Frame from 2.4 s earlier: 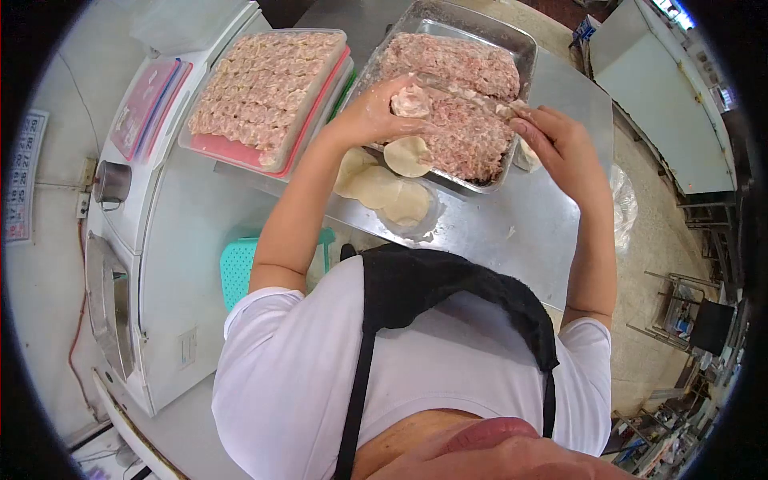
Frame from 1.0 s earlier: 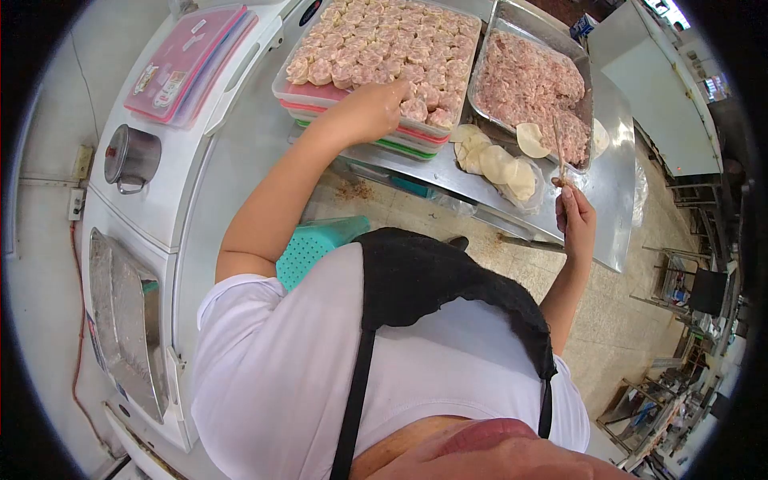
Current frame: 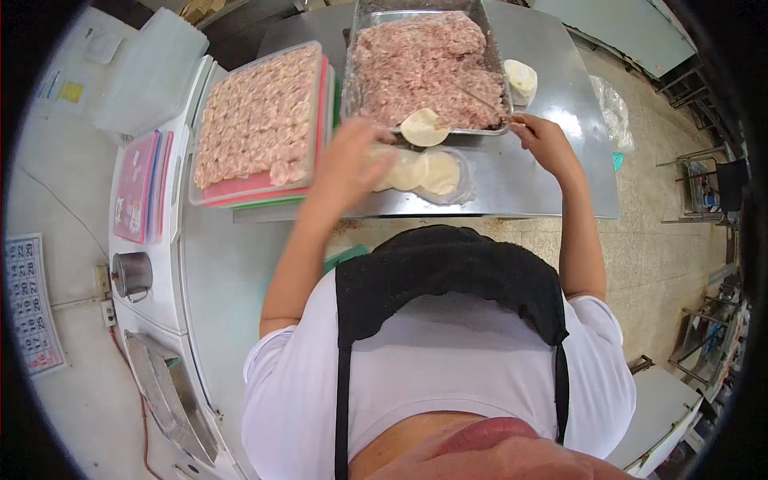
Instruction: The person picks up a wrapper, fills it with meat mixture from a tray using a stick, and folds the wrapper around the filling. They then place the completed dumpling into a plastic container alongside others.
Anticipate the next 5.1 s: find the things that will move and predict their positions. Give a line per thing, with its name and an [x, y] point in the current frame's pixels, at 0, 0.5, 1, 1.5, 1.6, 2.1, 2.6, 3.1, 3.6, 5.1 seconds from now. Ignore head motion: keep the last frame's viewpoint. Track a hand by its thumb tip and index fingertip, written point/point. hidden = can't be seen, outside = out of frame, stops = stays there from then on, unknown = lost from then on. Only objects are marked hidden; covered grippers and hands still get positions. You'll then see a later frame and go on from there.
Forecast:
flat metal spreading stick: [486, 104] [484, 73] [483, 76] [471, 75] [464, 90] [458, 94] [463, 73] [473, 77] [443, 80] [431, 86]
round dumpling wrapper: [424, 127] [429, 126] [432, 123] [411, 124] [407, 125] [406, 130] [421, 146] [407, 152] [429, 114] [405, 75]
left hand: [386, 152]/[377, 135] [417, 119]/[402, 121] [428, 111]/[413, 116] [411, 125]/[405, 113] [404, 130]/[399, 118] [402, 125]/[398, 114] [412, 135]/[411, 131] [400, 129]/[409, 131] [411, 103]/[416, 98] [356, 59]/[390, 47]
right hand: [514, 119]/[516, 124] [508, 75]/[512, 77] [505, 74]/[506, 75] [487, 75]/[488, 76] [474, 88]/[476, 89] [475, 95]/[481, 97] [478, 65]/[481, 67] [479, 79]/[488, 83] [462, 90]/[464, 105] [454, 91]/[456, 90]

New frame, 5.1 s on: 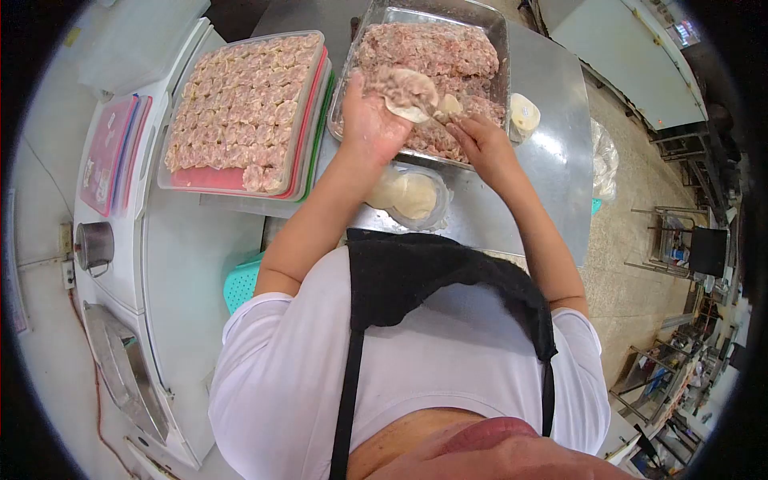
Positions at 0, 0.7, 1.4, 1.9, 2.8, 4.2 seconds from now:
flat metal spreading stick: [432, 115] [454, 92] [468, 93] [497, 88] [391, 140] [361, 181]
round dumpling wrapper: [407, 96] [391, 81] [410, 94] [435, 94] [291, 146] [222, 182]
left hand: [360, 69]/[400, 62] [364, 56]/[392, 53] [436, 104]/[421, 90] [455, 100]/[454, 63] [322, 168]/[307, 128] [216, 184]/[222, 145]
right hand: [454, 128]/[457, 124] [492, 102]/[488, 99] [496, 109]/[489, 100] [534, 104]/[526, 104] [426, 149]/[430, 141] [378, 223]/[374, 215]

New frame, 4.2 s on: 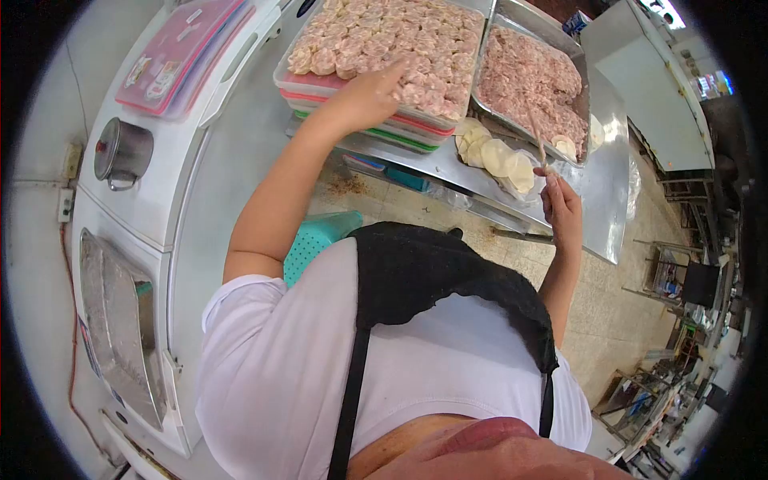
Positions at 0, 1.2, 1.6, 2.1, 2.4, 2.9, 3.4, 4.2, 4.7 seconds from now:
flat metal spreading stick: [538, 138] [595, 131] [575, 120] [562, 119] [555, 139] [547, 107] [522, 106] [552, 91] [570, 95]
round dumpling wrapper: [563, 146] [580, 120] [545, 95] [545, 93] [531, 132] [535, 149] [495, 135] [528, 65] [548, 77]
left hand: [395, 91]/[412, 58] [580, 124]/[575, 118] [555, 94]/[547, 87] [540, 86]/[540, 81] [534, 119]/[536, 118] [531, 143]/[533, 133] [486, 121]/[485, 114] [501, 37]/[523, 43] [537, 39]/[542, 51]
right hand: [551, 173]/[536, 170] [610, 139]/[610, 149] [590, 129]/[589, 132] [572, 128]/[575, 135] [565, 143]/[569, 147] [552, 110]/[557, 112] [533, 106]/[534, 107] [569, 109]/[569, 108] [586, 116]/[583, 107]

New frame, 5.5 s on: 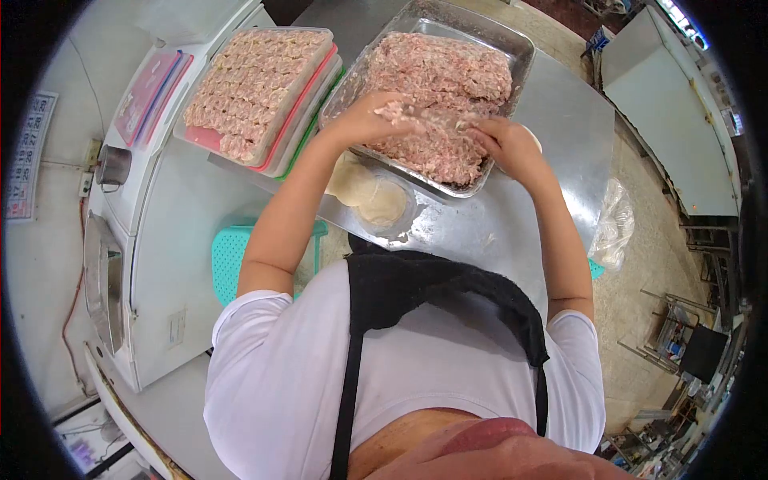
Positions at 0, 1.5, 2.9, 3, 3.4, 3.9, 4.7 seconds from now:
flat metal spreading stick: [444, 121] [281, 158] [469, 143] [484, 149] [482, 154] [481, 160] [451, 183]
round dumpling wrapper: [392, 114] [197, 126] [218, 138] stops
round dumpling wrapper: hidden hidden hidden hidden [394, 206] [384, 198] [377, 193]
left hand: [415, 129]/[408, 102] [194, 150]/[195, 117] [221, 135]/[228, 114] [264, 149]/[273, 127] [391, 211]/[401, 197] [381, 183]/[384, 179] [383, 185]/[384, 178]
right hand: [466, 140]/[466, 136] [285, 174]/[298, 167] [484, 143]/[497, 154] [511, 152]/[527, 159] [505, 174]/[505, 179] [495, 160]/[503, 162] [457, 180]/[472, 189]

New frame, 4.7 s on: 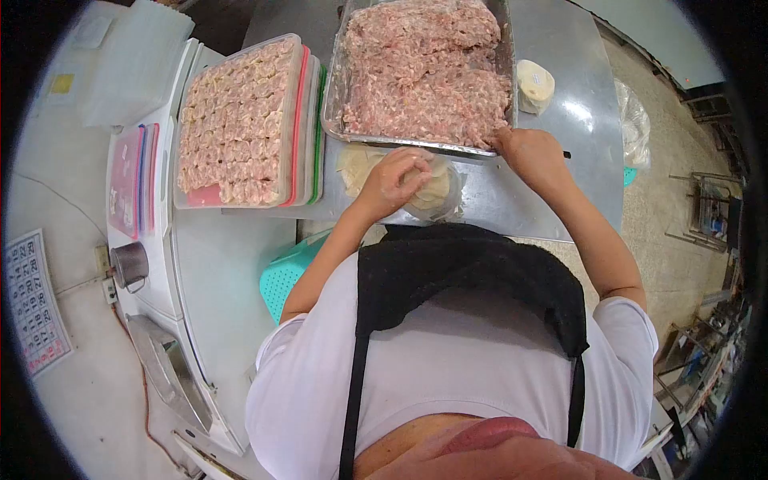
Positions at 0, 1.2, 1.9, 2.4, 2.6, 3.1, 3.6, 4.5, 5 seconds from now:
flat metal spreading stick: [490, 143] hidden hidden hidden hidden [383, 129] [428, 32] [424, 73] [428, 54]
round dumpling wrapper: [422, 180] [439, 183] [419, 177] [436, 172] [435, 168] [422, 169] [390, 66] [367, 71] [347, 66]
left hand: [426, 170]/[423, 162] [452, 181]/[453, 175] [423, 162]/[427, 162] [450, 158]/[453, 156] [447, 158]/[450, 157] [421, 157]/[427, 155] [361, 53]/[376, 41] [318, 61]/[359, 43] [310, 46]/[343, 40]
right hand: [495, 138]/[511, 142] [465, 142]/[470, 143] [439, 137]/[443, 139] [451, 136]/[459, 131] [451, 128]/[457, 130] [413, 122]/[424, 127] [457, 47]/[463, 68] [458, 92]/[459, 85] [470, 70]/[471, 71]

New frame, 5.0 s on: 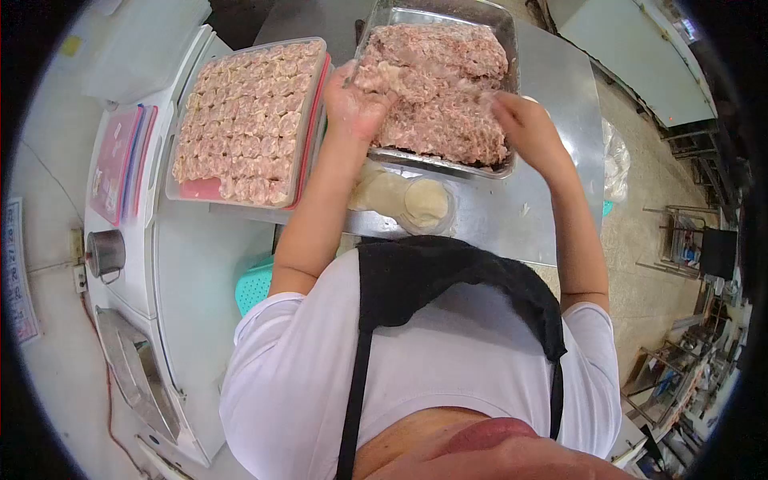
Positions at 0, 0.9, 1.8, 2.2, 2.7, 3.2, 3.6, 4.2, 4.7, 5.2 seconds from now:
flat metal spreading stick: [456, 82] [471, 85] [485, 89] [456, 132] [489, 131] [493, 113] [492, 103] [507, 111] [500, 142] [385, 153]
round dumpling wrapper: [376, 79] [406, 81] [392, 82] [414, 117] [409, 99] [440, 101] [456, 122] [451, 106] [451, 133] [315, 151]
left hand: [344, 52]/[375, 53] [422, 97]/[415, 46] [378, 61]/[433, 65] [432, 137]/[441, 108] [426, 119]/[421, 89] [466, 122]/[460, 99] [456, 138]/[463, 92] [478, 124]/[466, 94] [474, 160]/[469, 116] [346, 168]/[332, 127]
right hand: [493, 102]/[491, 103] [498, 114]/[491, 116] [516, 116]/[512, 105] [494, 147]/[489, 141] [523, 147]/[523, 142] [532, 143]/[526, 125] [530, 114]/[526, 109] [551, 129]/[543, 112] [541, 167]/[531, 158] [448, 174]/[455, 168]

